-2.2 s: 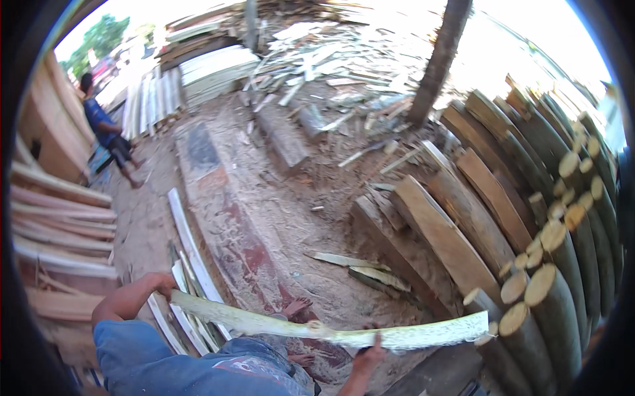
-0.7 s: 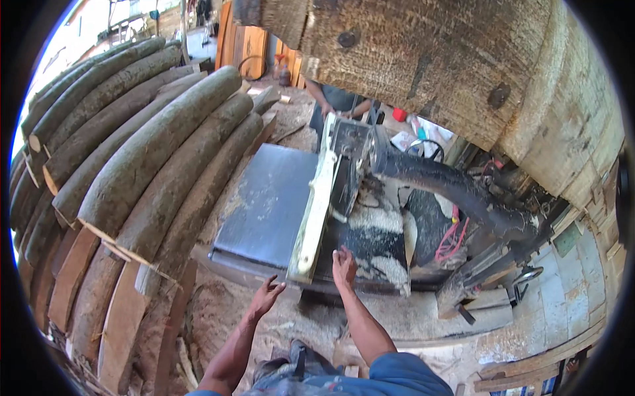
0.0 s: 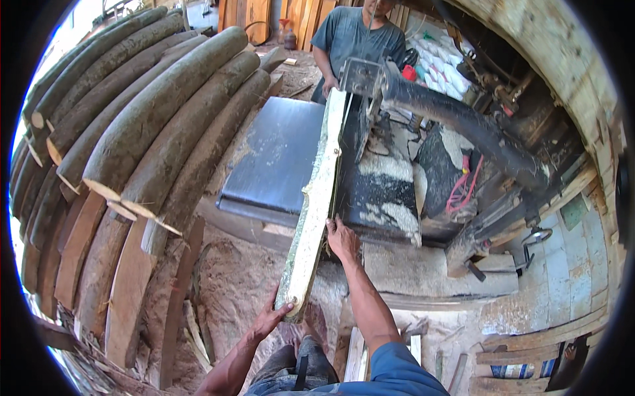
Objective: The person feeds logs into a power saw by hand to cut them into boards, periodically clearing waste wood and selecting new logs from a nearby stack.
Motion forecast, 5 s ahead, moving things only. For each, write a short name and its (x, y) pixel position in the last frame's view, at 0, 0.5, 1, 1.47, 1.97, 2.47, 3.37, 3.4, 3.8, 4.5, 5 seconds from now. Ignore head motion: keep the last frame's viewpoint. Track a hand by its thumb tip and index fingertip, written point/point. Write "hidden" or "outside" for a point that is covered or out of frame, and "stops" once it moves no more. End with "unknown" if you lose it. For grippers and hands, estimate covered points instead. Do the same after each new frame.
knotty sawn log piece: (317, 203) (302, 276) (284, 375) (298, 241) (292, 202) stops
tapered wood offcut: hidden (320, 277) (322, 337) (347, 320) (412, 313) hidden hidden hidden hidden hidden hidden
left hand: (293, 306)/(282, 284) (277, 377)/(267, 353) outside (282, 327)/(273, 309) (421, 346)/(424, 341) unknown
right hand: (330, 220)/(339, 215) (314, 296)/(326, 283) (323, 374)/(329, 363) outside/(353, 390) (440, 395)/(447, 386) (146, 389)/(133, 358) (389, 376)/(387, 376) (371, 376)/(371, 375) (347, 376)/(346, 377) (315, 360)/(317, 356) (342, 283)/(343, 280)

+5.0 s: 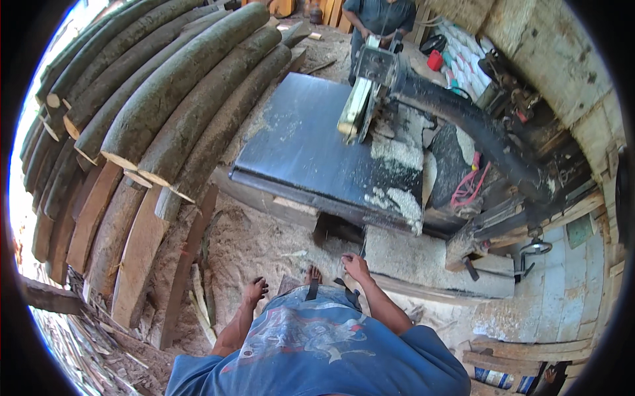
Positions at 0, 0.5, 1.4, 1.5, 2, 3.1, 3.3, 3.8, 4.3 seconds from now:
knotty sawn log piece: (356, 102) (356, 102) (325, 237) (315, 264) outside (363, 335) stops
pale sawn board: hidden hidden (339, 202) (337, 210) (320, 279) (336, 344) (338, 377) (354, 365) hidden
left hand: (264, 279)/(263, 278) (295, 207)/(294, 206) (293, 286)/(287, 272) (290, 301)/(282, 287) (272, 362)/(267, 343) (341, 362)/(338, 350) (333, 385)/(330, 376) (279, 289)/(301, 273) (282, 242)/(308, 237)
right hand: (343, 258)/(344, 256) (350, 215)/(348, 219) (315, 274)/(329, 266) (313, 290)/(325, 281) (296, 353)/(311, 341) outside outside outside (355, 262)/(353, 264)

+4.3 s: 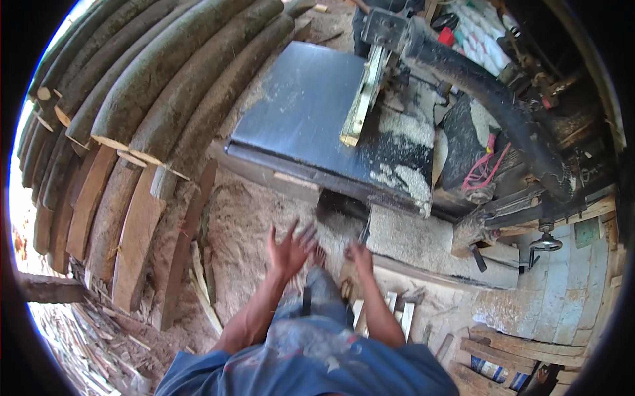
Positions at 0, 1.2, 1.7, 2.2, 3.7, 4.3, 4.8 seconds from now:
knotty sawn log piece: (364, 96) (318, 222) (300, 300) (291, 191) (313, 124) (281, 171) (292, 188)
left hand: (272, 225)/(301, 218) (312, 272)/(307, 256) (292, 339)/(289, 316) outside (84, 131)/(79, 127) (90, 142)/(90, 137) (92, 136)/(90, 132)
right hand: (353, 243)/(350, 244) (302, 292)/(313, 276) (284, 355)/(298, 337) outside (328, 212)/(335, 191) (269, 246)/(285, 236) (295, 257)/(308, 246)

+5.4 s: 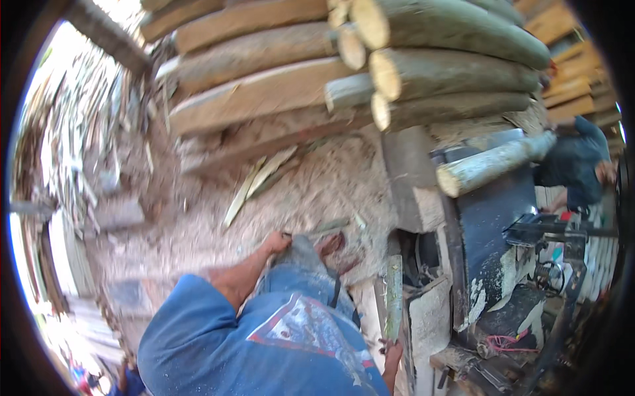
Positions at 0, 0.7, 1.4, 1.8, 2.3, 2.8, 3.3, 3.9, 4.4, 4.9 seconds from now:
slim round log with grey bark: (496, 163) (496, 163) (496, 163) (496, 163) (496, 163) (496, 163) (492, 209) (476, 240) (433, 275) (333, 319)
left hand: (292, 241)/(290, 236) (209, 309)/(212, 308) (246, 245)/(250, 239) (276, 252)/(274, 249) (303, 233)/(304, 229) (342, 237)/(335, 235) (469, 221)/(454, 218) (401, 255)/(398, 254) (339, 281)/(342, 277) (251, 300)/(263, 298)
right hand: (390, 338)/(389, 336) (259, 260)/(260, 246) (313, 316)/(313, 313) (354, 316)/(354, 314) (321, 305)/(321, 304) (383, 284)/(380, 284) (476, 240)/(465, 243) (417, 275)/(410, 264) (354, 301)/(354, 285) (267, 315)/(276, 304)

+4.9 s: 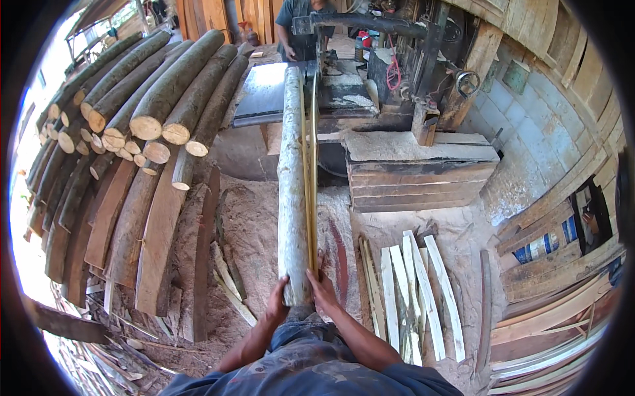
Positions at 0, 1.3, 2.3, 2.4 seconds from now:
slim round log with grey bark: (292, 183) (292, 51) stops
long thin wood slab: (313, 188) (219, 301) hidden hidden
left hand: (284, 277)/(294, 273) (233, 283)/(230, 285) (288, 155)/(285, 163) (287, 142)/(284, 150)
right hand: (309, 271)/(311, 269) (340, 231)/(343, 230) (330, 159)/(332, 161) (325, 144)/(327, 146)

